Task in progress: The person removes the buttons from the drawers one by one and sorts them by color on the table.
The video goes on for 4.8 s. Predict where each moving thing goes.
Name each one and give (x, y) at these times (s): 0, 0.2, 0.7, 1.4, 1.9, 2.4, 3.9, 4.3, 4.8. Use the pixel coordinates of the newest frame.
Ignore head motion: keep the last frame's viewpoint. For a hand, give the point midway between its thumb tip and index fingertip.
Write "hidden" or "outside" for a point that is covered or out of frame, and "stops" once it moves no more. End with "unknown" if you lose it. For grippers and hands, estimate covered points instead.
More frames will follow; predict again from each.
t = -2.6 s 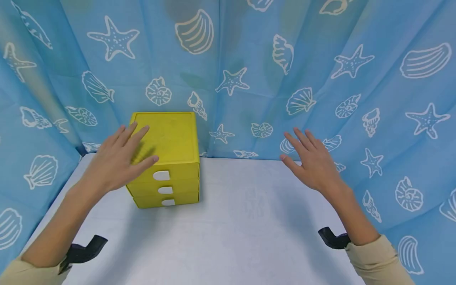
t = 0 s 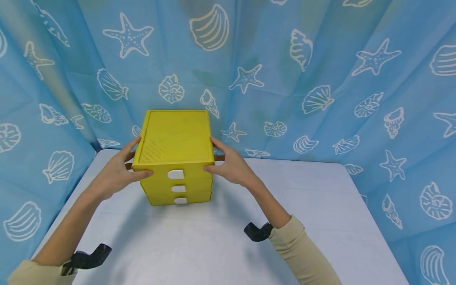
yellow three-drawer cabinet: (177, 155) (180, 156) (195, 157) (216, 158) (229, 157) (236, 157) stops
yellow drawer with white handle: (175, 173) (179, 174) (194, 176) (217, 177) (229, 176) (236, 176) stops
yellow drawer with white handle: (178, 188) (182, 188) (195, 190) (215, 191) (225, 189) (232, 189) stops
left hand: (154, 153) (157, 153) (172, 154) (194, 155) (206, 153) (213, 152) (221, 175) (237, 179) (237, 178)
right hand: (211, 151) (214, 151) (229, 154) (251, 156) (261, 157) (268, 157) (256, 141) unknown

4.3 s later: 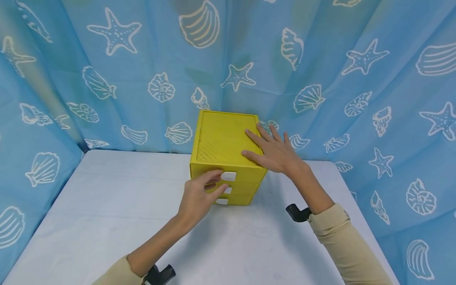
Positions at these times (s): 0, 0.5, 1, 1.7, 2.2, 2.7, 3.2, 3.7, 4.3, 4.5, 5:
yellow drawer with white handle: (228, 175) (228, 176) (229, 183) (230, 197) stops
blue button with white base: hidden hidden (210, 196) (210, 196) (210, 196) (210, 196) (211, 197) (212, 197) (192, 173) (169, 167) (127, 173)
left hand: (229, 179) (230, 178) (230, 198) (230, 224) (224, 225) (219, 194) (221, 196) (220, 196) (200, 168) (178, 163) (137, 167)

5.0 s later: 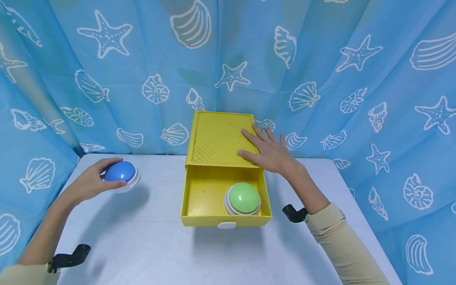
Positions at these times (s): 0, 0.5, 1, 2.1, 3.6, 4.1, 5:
blue button with white base: (123, 176) (110, 182) (103, 186) stops
left hand: (133, 170) (120, 175) (111, 179) (140, 159) (248, 196) (249, 195) (243, 197)

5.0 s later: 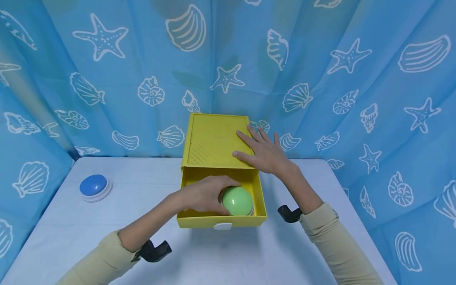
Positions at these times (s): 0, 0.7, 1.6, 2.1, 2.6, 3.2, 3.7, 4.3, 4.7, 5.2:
green button with white base: (237, 202) (200, 179) (142, 185) (137, 185) (129, 187) stops
left hand: (239, 197) (203, 175) (148, 180) (144, 182) (134, 185) (131, 184) (130, 184) (129, 180) (140, 184) (177, 216)

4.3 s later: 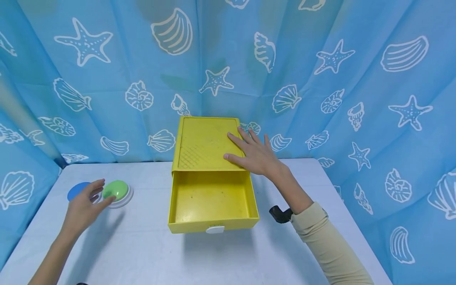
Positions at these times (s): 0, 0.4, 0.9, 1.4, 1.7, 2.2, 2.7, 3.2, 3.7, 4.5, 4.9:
yellow drawer with white handle: (213, 203) (213, 203) (213, 203) (213, 203) (213, 203) (214, 200) (212, 188) (211, 182) stops
left hand: (119, 186) (129, 190) (167, 221) (204, 238) (213, 233) (216, 227) (214, 202) (214, 185) (213, 184) (213, 195) (213, 194)

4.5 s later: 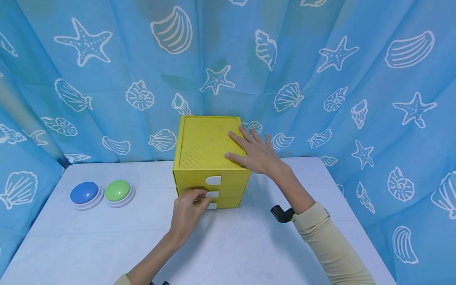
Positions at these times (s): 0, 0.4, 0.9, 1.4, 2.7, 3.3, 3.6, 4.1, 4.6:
yellow drawer with white handle: (212, 192) (211, 193) (211, 194) (211, 199) (211, 215) stops
left hand: (214, 194) (215, 193) (214, 195) (213, 205) (213, 241) (210, 236) (205, 222) (205, 218) (205, 218)

